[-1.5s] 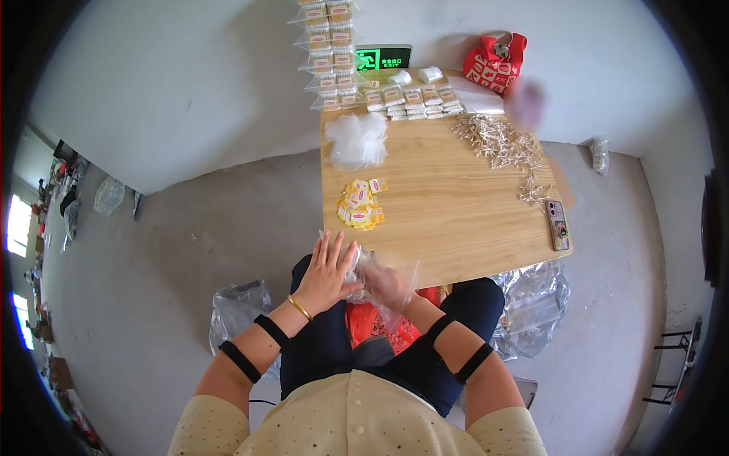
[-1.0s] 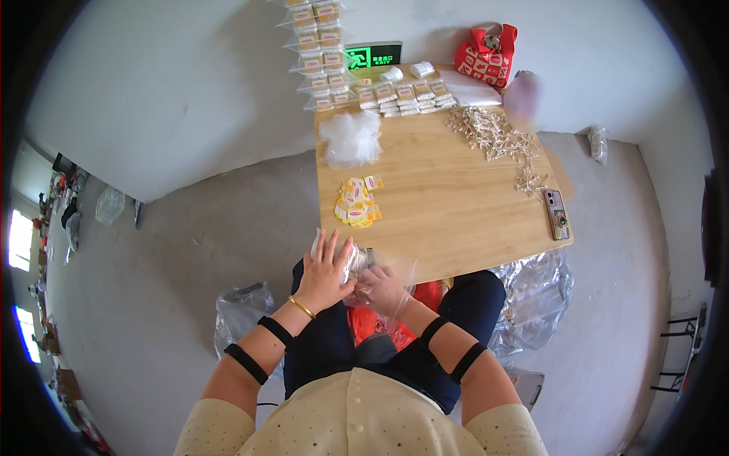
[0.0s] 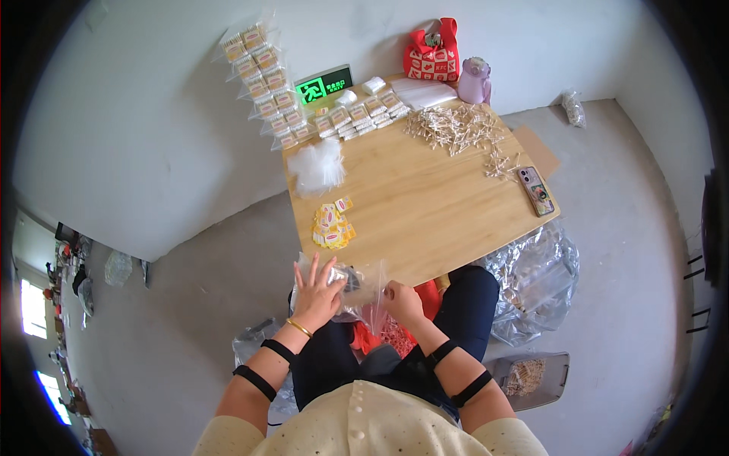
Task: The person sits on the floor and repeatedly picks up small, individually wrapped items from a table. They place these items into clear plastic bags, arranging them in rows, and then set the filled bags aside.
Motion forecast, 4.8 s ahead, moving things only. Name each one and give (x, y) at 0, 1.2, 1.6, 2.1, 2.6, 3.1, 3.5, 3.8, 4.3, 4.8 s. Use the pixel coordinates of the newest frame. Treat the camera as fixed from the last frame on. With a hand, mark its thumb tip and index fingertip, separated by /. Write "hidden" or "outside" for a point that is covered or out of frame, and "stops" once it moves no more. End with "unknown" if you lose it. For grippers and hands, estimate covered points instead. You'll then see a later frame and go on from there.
clear zip bag of swab packets: (342, 290) (343, 286) (354, 287) (355, 284) (351, 287) (351, 286) (353, 281) (355, 281) (360, 281) (362, 282)
left hand: (338, 296)/(344, 285) (357, 278)/(356, 263) (357, 287)/(356, 267) (358, 291)/(352, 256) (341, 297)/(317, 260) (346, 299)/(346, 268) (351, 298)/(350, 267) (354, 297)/(352, 267) (360, 298)/(355, 266) (364, 304)/(357, 270)
right hand: (382, 296)/(391, 294) (369, 279)/(375, 272) (394, 270)/(385, 270) (376, 269)/(362, 276) (359, 273)/(348, 282) (363, 271)/(350, 276) (383, 248)/(363, 265) (364, 256)/(351, 278) (395, 256)/(386, 263) (415, 205)/(418, 210)

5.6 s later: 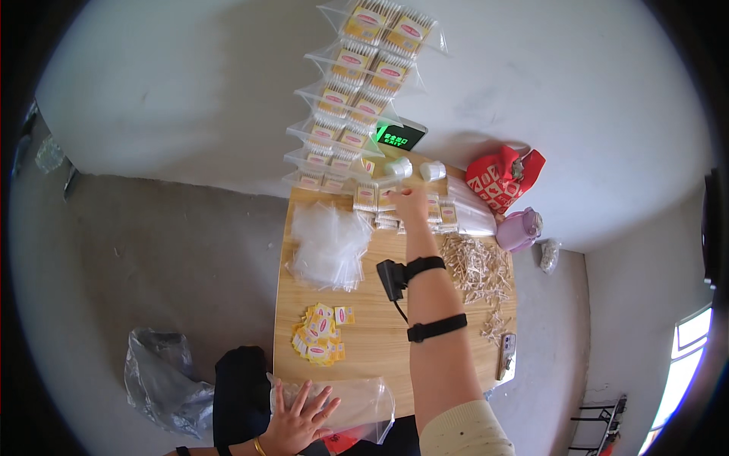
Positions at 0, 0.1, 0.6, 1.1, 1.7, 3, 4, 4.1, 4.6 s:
clear zip bag of swab packets: (334, 408) (334, 408) (335, 410) (330, 403) (321, 399) (310, 394) stops
first bunch of cotton swab packets: (391, 198) (405, 202) (413, 206) (431, 374) (362, 400) (323, 403) (313, 392) stops
left hand: (331, 435)/(336, 402) (332, 435)/(336, 402) (332, 432)/(337, 401) (323, 424)/(332, 395) (315, 413)/(324, 382) (311, 416)/(328, 389) (311, 419)/(311, 374) stops
right hand: (387, 196)/(409, 193) (400, 198)/(419, 198) (402, 210)/(429, 201) (430, 378)/(443, 366) (355, 401)/(362, 384) (326, 388)/(322, 371) (313, 403)/(312, 373) (316, 403)/(317, 373) (312, 402)/(311, 371)

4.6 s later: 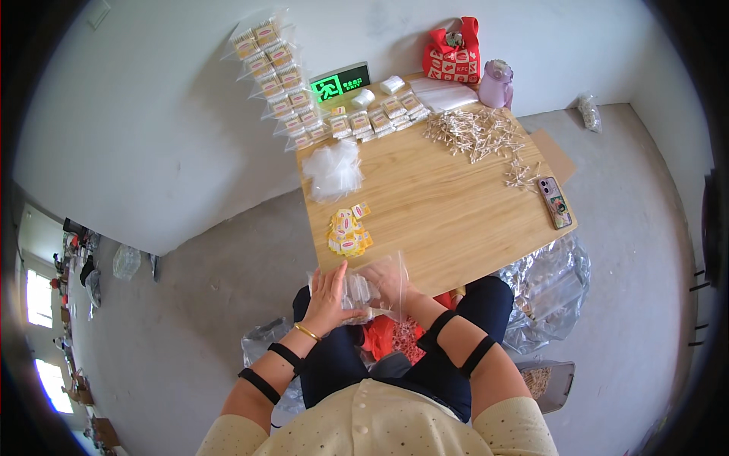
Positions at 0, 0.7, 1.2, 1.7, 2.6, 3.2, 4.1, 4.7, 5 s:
left hand: (364, 315)/(343, 263) (365, 316)/(355, 269) (364, 315)/(355, 271) (368, 302)/(366, 268) (332, 292)/(314, 281) (363, 305)/(358, 272) (360, 303)/(363, 275) (363, 308)/(362, 274) (362, 312)/(360, 275)
right hand: (370, 305)/(356, 271) (362, 304)/(352, 271) (363, 300)/(358, 280) (371, 298)/(366, 279) (368, 291)/(360, 285) (370, 287)/(366, 282) (368, 291)/(361, 288) (370, 315)/(364, 311) (373, 311)/(361, 310)

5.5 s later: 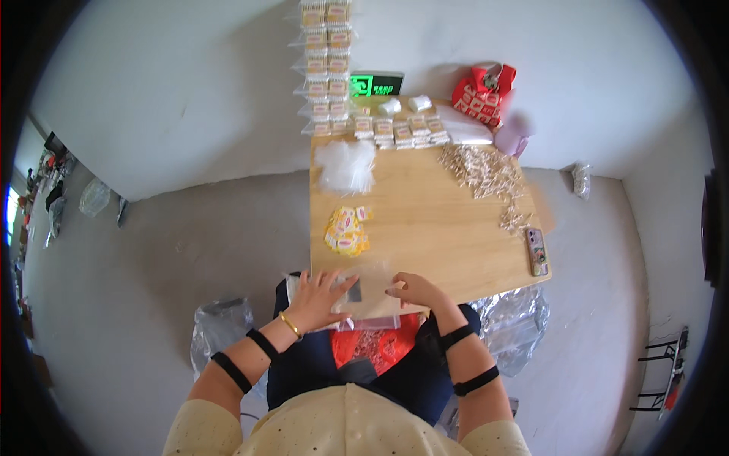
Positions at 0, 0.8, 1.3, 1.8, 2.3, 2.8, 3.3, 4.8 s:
second bunch of cotton swab packets: (384, 128) (384, 128) (392, 130) (388, 124) (433, 255) (392, 298) (355, 312) (351, 315)
left hand: (348, 315)/(356, 277) (355, 321)/(359, 284) (357, 322)/(361, 287) (355, 323)/(360, 287) (352, 318)/(356, 280) (351, 317)/(352, 274) (348, 322)/(350, 274) (346, 331)/(350, 275)
right hand: (386, 292)/(390, 286) (386, 133)/(389, 133) (385, 131)/(402, 132) (376, 130)/(394, 125) (431, 263)/(445, 247) (387, 300)/(392, 282) (353, 317)/(347, 303) (353, 306)/(347, 300)

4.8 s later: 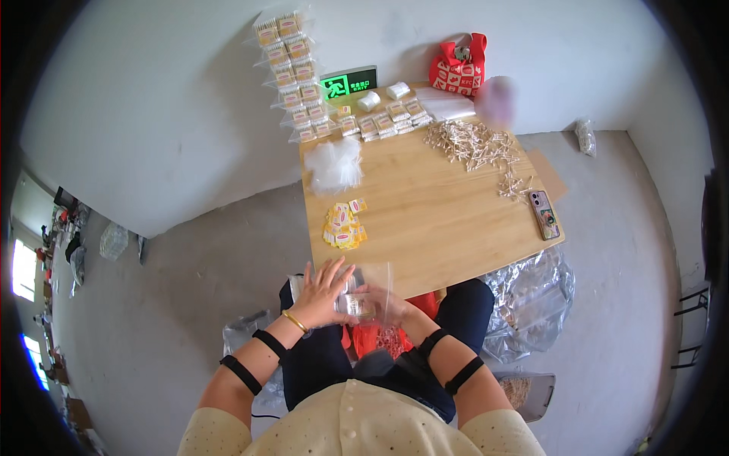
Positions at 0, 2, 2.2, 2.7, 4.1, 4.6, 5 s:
clear zip bag of swab packets: (344, 294) (335, 291) (335, 294) (343, 294) (366, 291) stops
second bunch of cotton swab packets: (358, 306) (340, 302) (337, 306) (345, 298) hidden hidden hidden
left hand: (357, 322)/(352, 267) (372, 326)/(359, 323) (385, 330)/(377, 330) (346, 316)/(345, 291) (374, 310)/(373, 272) stops
right hand: (360, 297)/(355, 293) (360, 309)/(356, 300) (359, 311)/(357, 301) (358, 312)/(357, 305) (384, 305)/(384, 289) (373, 306)/(374, 290) (381, 311)/(378, 303)

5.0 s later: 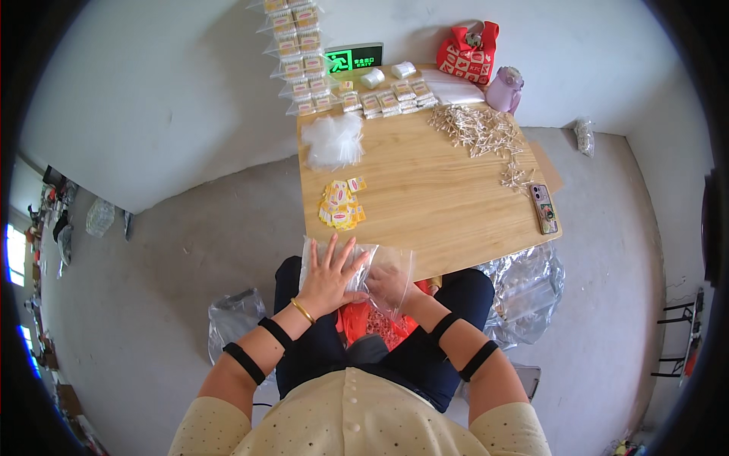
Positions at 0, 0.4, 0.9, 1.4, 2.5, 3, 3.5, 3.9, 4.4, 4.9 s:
third bunch of cotton swab packets: (351, 101) (351, 101) (351, 101) (351, 101) (357, 110) (384, 85) (441, 218) (422, 230) (413, 282) (372, 274)
right hand: (373, 295)/(370, 287) (372, 296)/(361, 287) (372, 292)/(360, 277) (429, 225)/(424, 227) (353, 112)/(369, 101) (379, 99)/(394, 87) (442, 217)/(448, 208) (421, 243)/(431, 219) (404, 282)/(415, 263) (366, 271)/(360, 254)

